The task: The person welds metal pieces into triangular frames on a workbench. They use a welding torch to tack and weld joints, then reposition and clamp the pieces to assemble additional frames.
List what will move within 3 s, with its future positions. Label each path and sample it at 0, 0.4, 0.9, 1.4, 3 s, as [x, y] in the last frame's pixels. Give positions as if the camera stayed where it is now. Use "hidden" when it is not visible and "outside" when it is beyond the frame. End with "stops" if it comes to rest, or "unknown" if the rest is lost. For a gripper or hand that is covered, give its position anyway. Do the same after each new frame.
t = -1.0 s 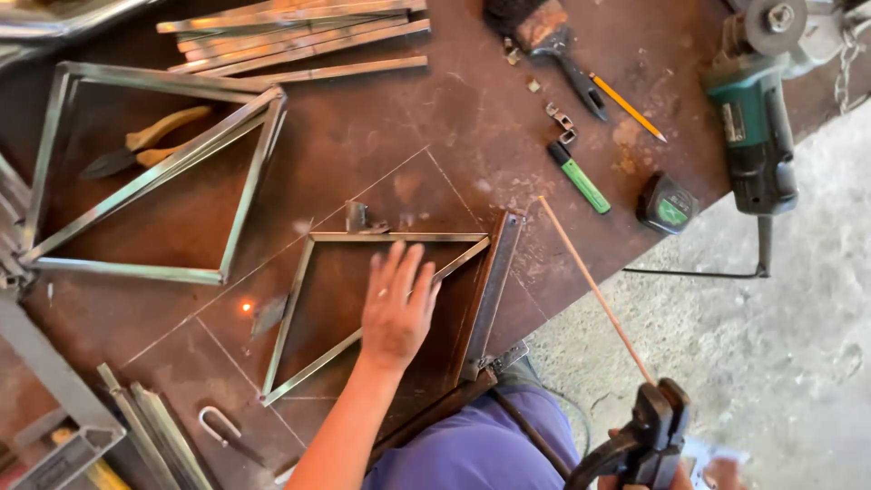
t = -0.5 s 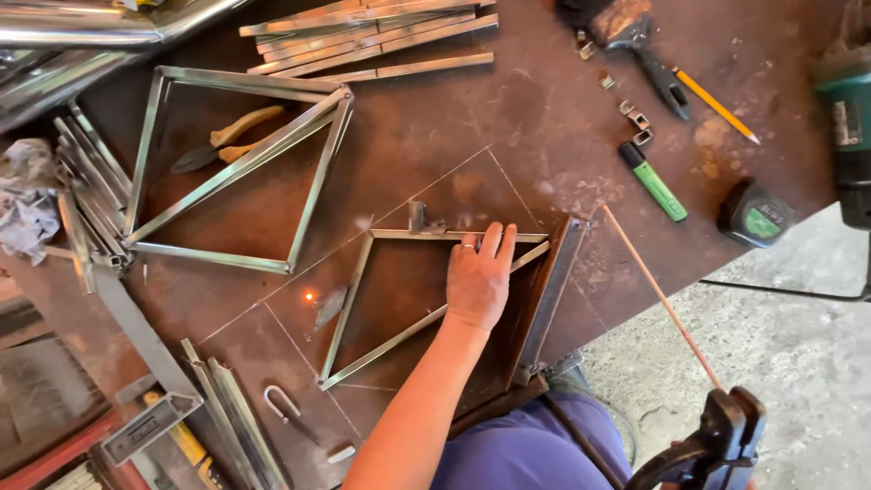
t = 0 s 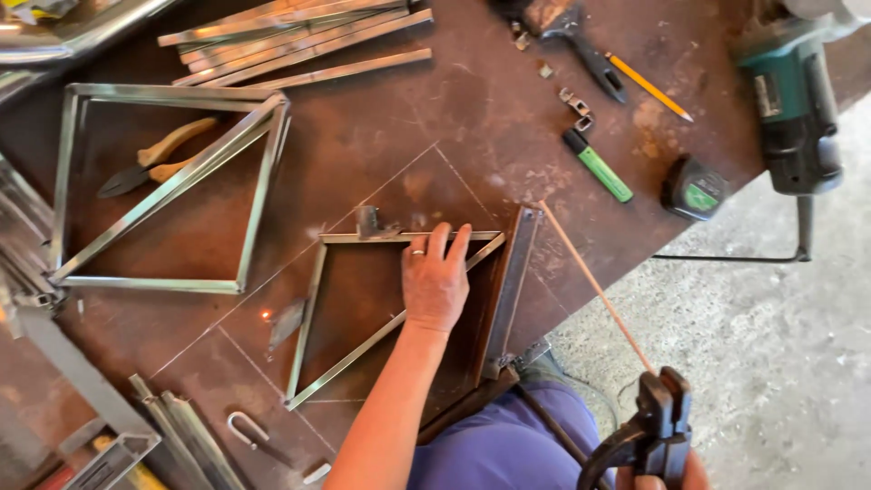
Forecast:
black welding electrode holder with rod: hidden [637, 436] [610, 434] [590, 428] [634, 375]

